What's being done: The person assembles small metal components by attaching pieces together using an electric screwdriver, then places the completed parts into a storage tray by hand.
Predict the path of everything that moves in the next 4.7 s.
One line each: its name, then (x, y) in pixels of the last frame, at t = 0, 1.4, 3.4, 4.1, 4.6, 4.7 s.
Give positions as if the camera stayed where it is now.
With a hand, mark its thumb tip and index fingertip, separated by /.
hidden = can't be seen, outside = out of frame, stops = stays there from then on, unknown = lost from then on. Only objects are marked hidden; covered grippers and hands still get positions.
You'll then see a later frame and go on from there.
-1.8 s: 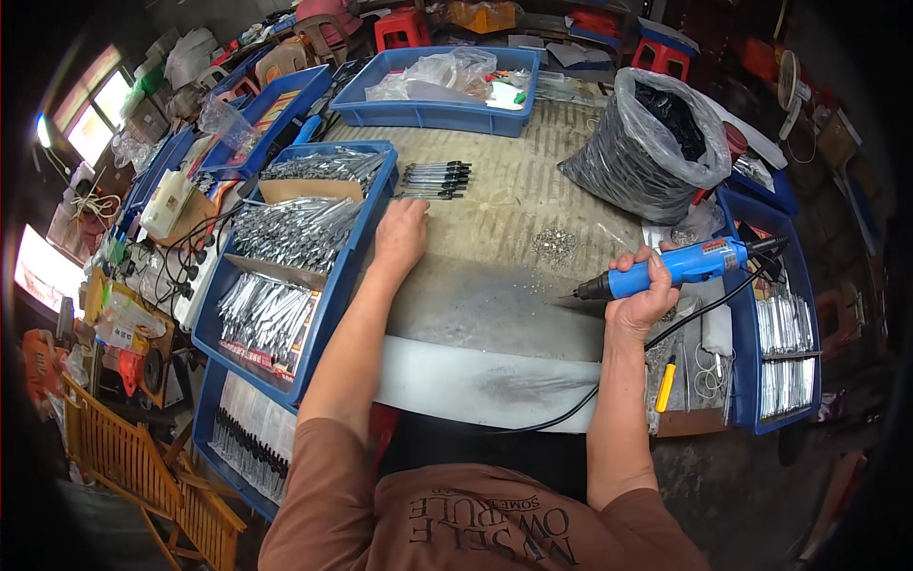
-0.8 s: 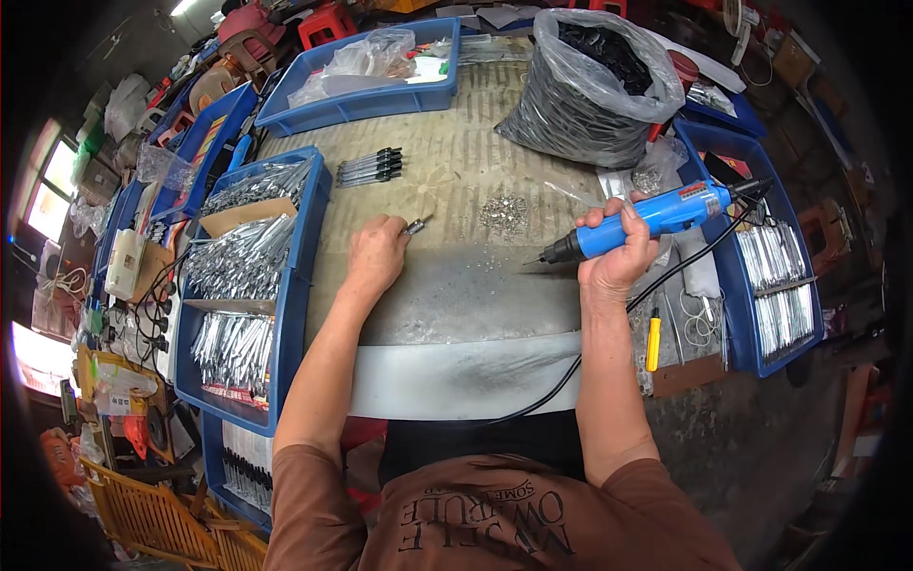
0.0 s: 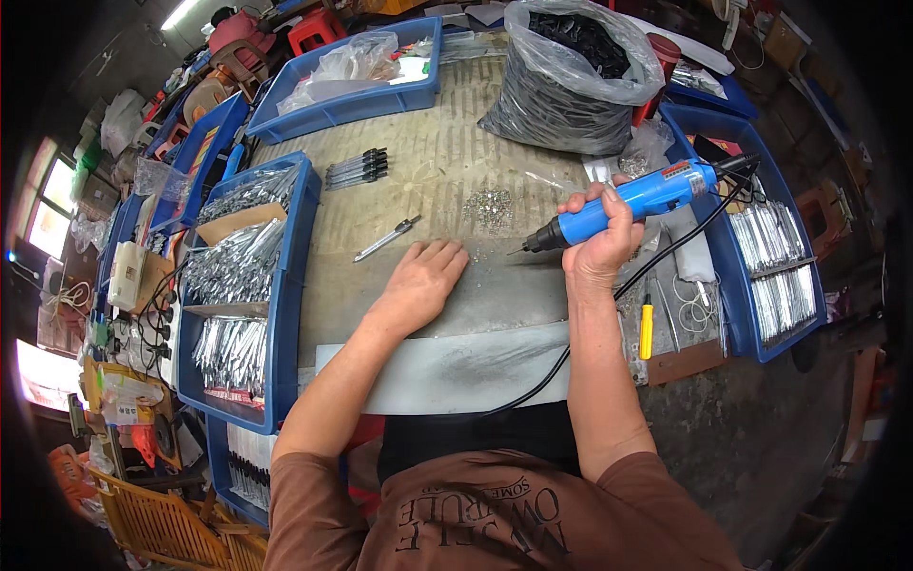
left hand: (444, 275)/(463, 249) (418, 297)/(447, 265) (402, 290)/(430, 262) (390, 305)/(421, 275) (380, 268)/(398, 241) (378, 252)/(389, 228)

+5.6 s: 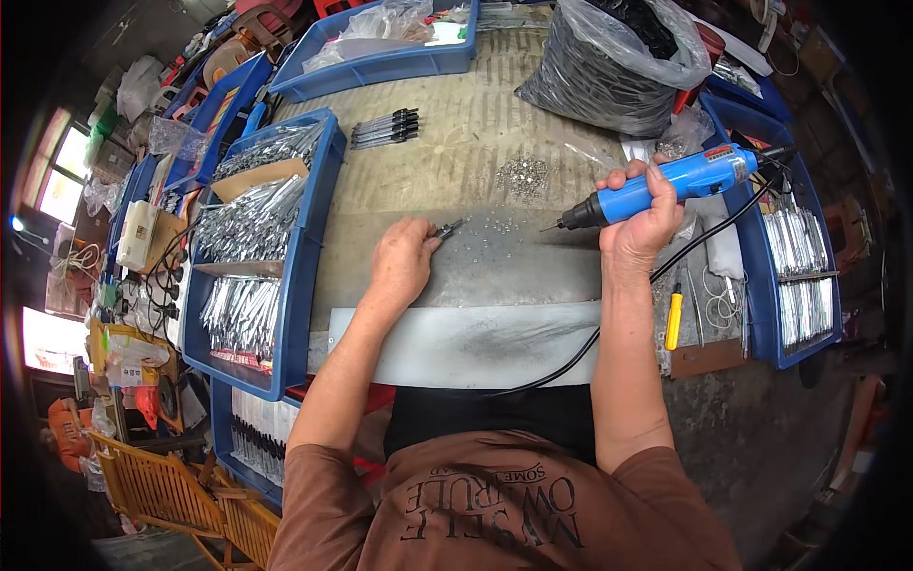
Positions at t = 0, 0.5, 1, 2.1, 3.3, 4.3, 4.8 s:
blue electric screwdriver: (666, 183) (666, 183) (667, 184) (665, 184) (633, 165) (500, 132) (489, 137)
metal compass with black head: (429, 240) (437, 245) (439, 246) (436, 242) (445, 246) stops
left hand: (436, 239)/(431, 232) (443, 245)/(438, 238) (444, 247)/(438, 238) (440, 243)/(433, 239) (451, 244)/(443, 243) (458, 247)/(454, 244) (456, 245)/(453, 245)
right hand: (653, 167)/(657, 155) (654, 168)/(658, 156) (654, 167)/(658, 156) (649, 167)/(654, 154) (585, 168)/(599, 134) (449, 169)/(467, 130) (438, 178)/(455, 140)

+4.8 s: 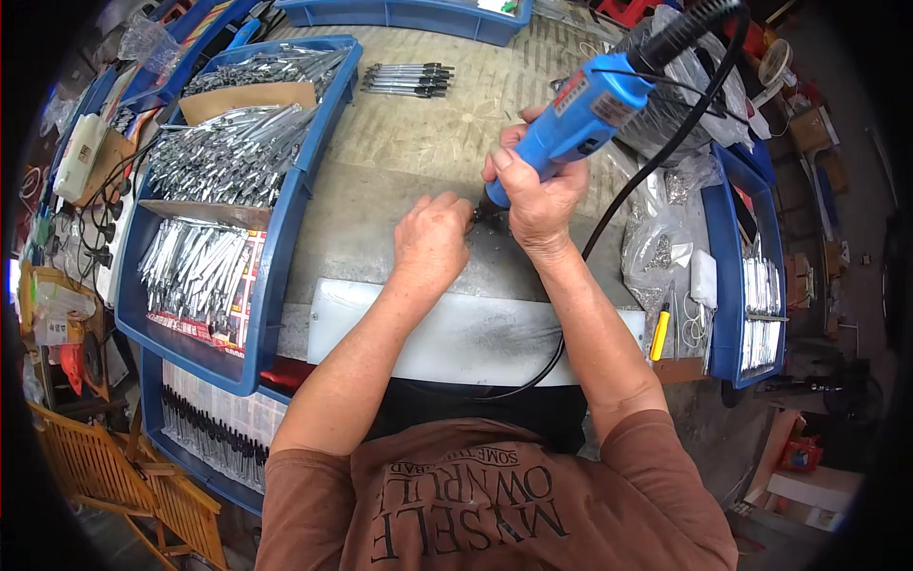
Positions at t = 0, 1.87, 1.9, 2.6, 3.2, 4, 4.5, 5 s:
blue electric screwdriver: (568, 128) (593, 131) (591, 130) (551, 101) (606, 130) (672, 173) stops
metal compass with black head: (459, 226) (466, 221) (466, 221) (467, 221) (468, 220) (381, 270) stops
left hand: (462, 223)/(460, 222) (466, 223)/(464, 222) (464, 223)/(465, 223) (464, 223)/(469, 226) (467, 221)/(468, 220) (378, 271)/(380, 265) (411, 117)/(409, 108) (408, 82)/(411, 70)
right hand: (499, 152)/(523, 116) (529, 144)/(552, 110) (524, 144)/(547, 109) (487, 134)/(513, 106) (532, 142)/(562, 106) (641, 158)/(651, 143) (638, 164)/(649, 148) (636, 165)/(648, 150)

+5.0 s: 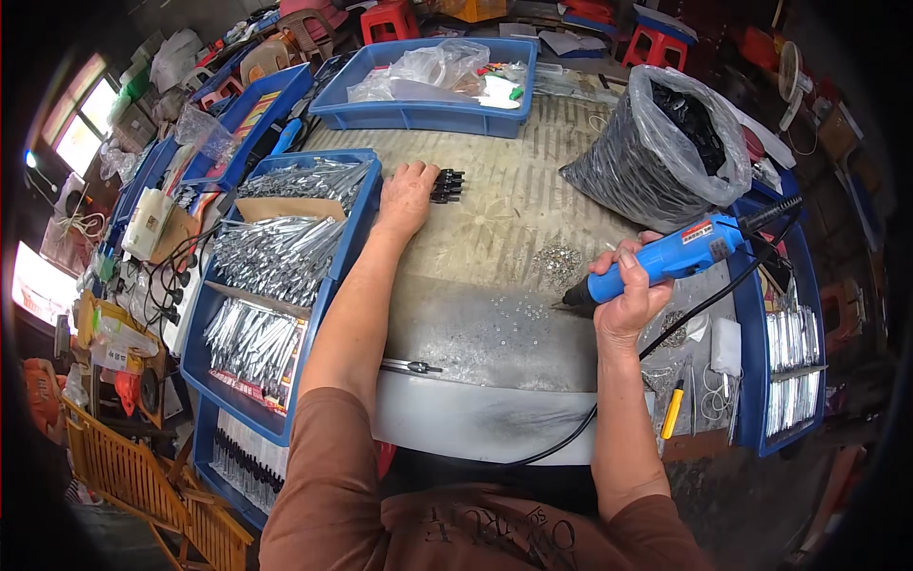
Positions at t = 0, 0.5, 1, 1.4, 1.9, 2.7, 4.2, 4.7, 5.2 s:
metal compass with black head: (432, 198) (430, 198) (457, 248) (456, 247) (456, 247) (456, 247) (459, 300) (445, 304) (463, 305)
metal compass with black head: (435, 190) (435, 190) (435, 190) (435, 190) (434, 196) (451, 225) stops
left hand: (432, 185)/(434, 173) (424, 186)/(438, 173) (457, 248)/(464, 237) (427, 177)/(431, 166) (428, 179)/(440, 168) (443, 224)/(454, 216) (459, 304)/(460, 296) (441, 308)/(446, 299) (466, 307)/(464, 300)

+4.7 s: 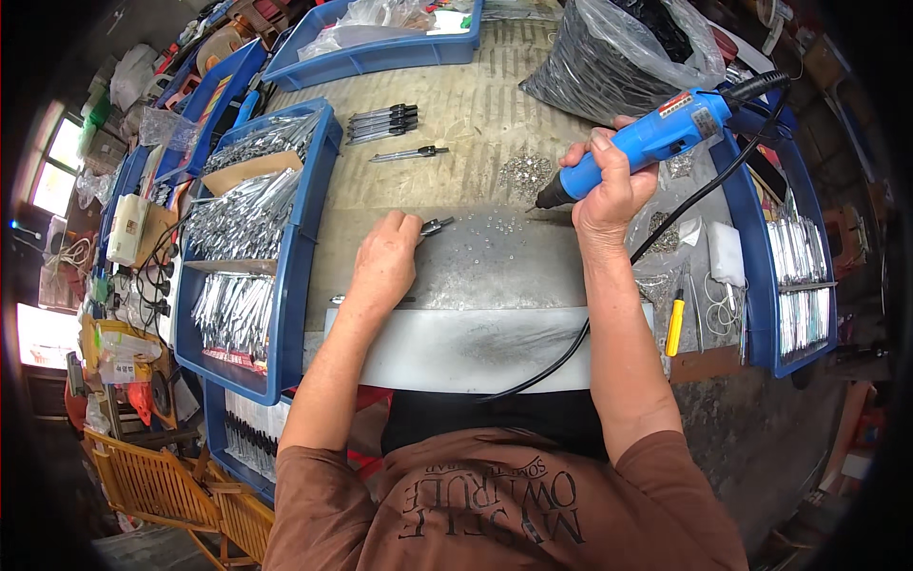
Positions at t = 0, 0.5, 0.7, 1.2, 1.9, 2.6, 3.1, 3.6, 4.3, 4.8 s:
blue electric screwdriver: (642, 144) (642, 143) (645, 144) (636, 142) (636, 143) (636, 143) (638, 143) (639, 143) (594, 134) (496, 117)
metal compass with black head: (417, 236) (435, 234) (438, 233) (435, 233) (432, 231) (435, 232) (428, 226) (429, 228) (440, 229) (446, 229)
left hand: (411, 240)/(416, 229) (438, 235)/(434, 228) (439, 236)/(434, 230) (441, 236)/(438, 224) (440, 233)/(434, 225) (441, 232)/(434, 227) (432, 226)/(425, 221) (435, 229)/(427, 225) (445, 229)/(436, 227) (452, 230)/(444, 228)

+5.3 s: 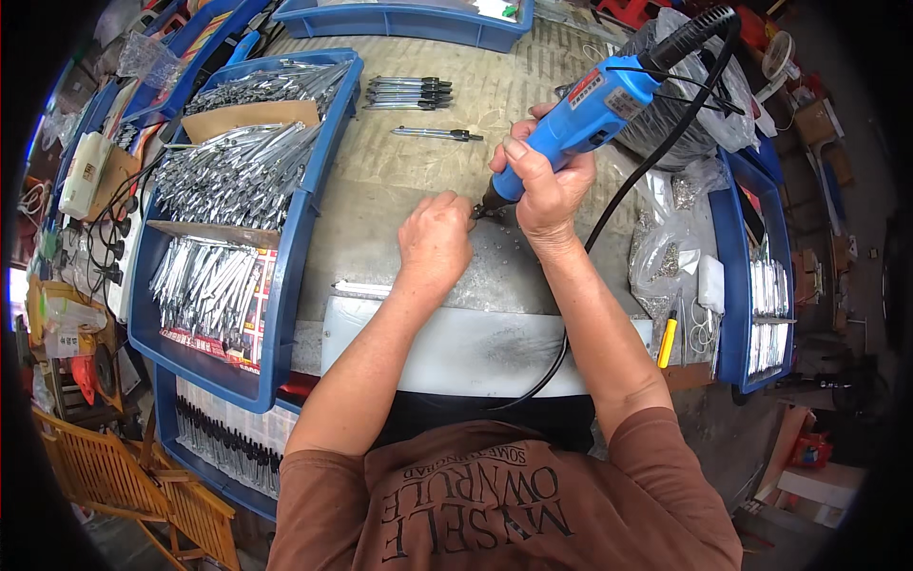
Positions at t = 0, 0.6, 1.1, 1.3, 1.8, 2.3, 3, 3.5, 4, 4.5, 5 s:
blue electric screwdriver: (575, 126) (526, 103) (599, 139) (650, 170) (666, 189) (634, 183) (609, 177) (553, 152) (669, 205) (667, 196) (674, 201)
metal compass with black head: (462, 221) (461, 222) (460, 223) (462, 229) (479, 266) (479, 265) (482, 268) (459, 257) (436, 246) (383, 275) (378, 279)
left hand: (465, 223)/(463, 220) (457, 225)/(463, 220) (461, 222)/(460, 218) (466, 231)/(459, 226) (487, 268)/(483, 263) (486, 268)/(483, 263) (487, 267)/(483, 267) (484, 264)/(488, 266) (440, 253)/(437, 245) (384, 277)/(388, 266) (430, 154)/(431, 143)
right hand: (513, 142)/(536, 108) (470, 147)/(486, 114) (522, 156)/(551, 111) (584, 172)/(608, 131) (618, 184)/(632, 154) (581, 198)/(593, 156) (544, 200)/(564, 157) (496, 198)/(517, 159) (619, 201)/(641, 167) (632, 188)/(645, 164) (641, 192)/(652, 169)

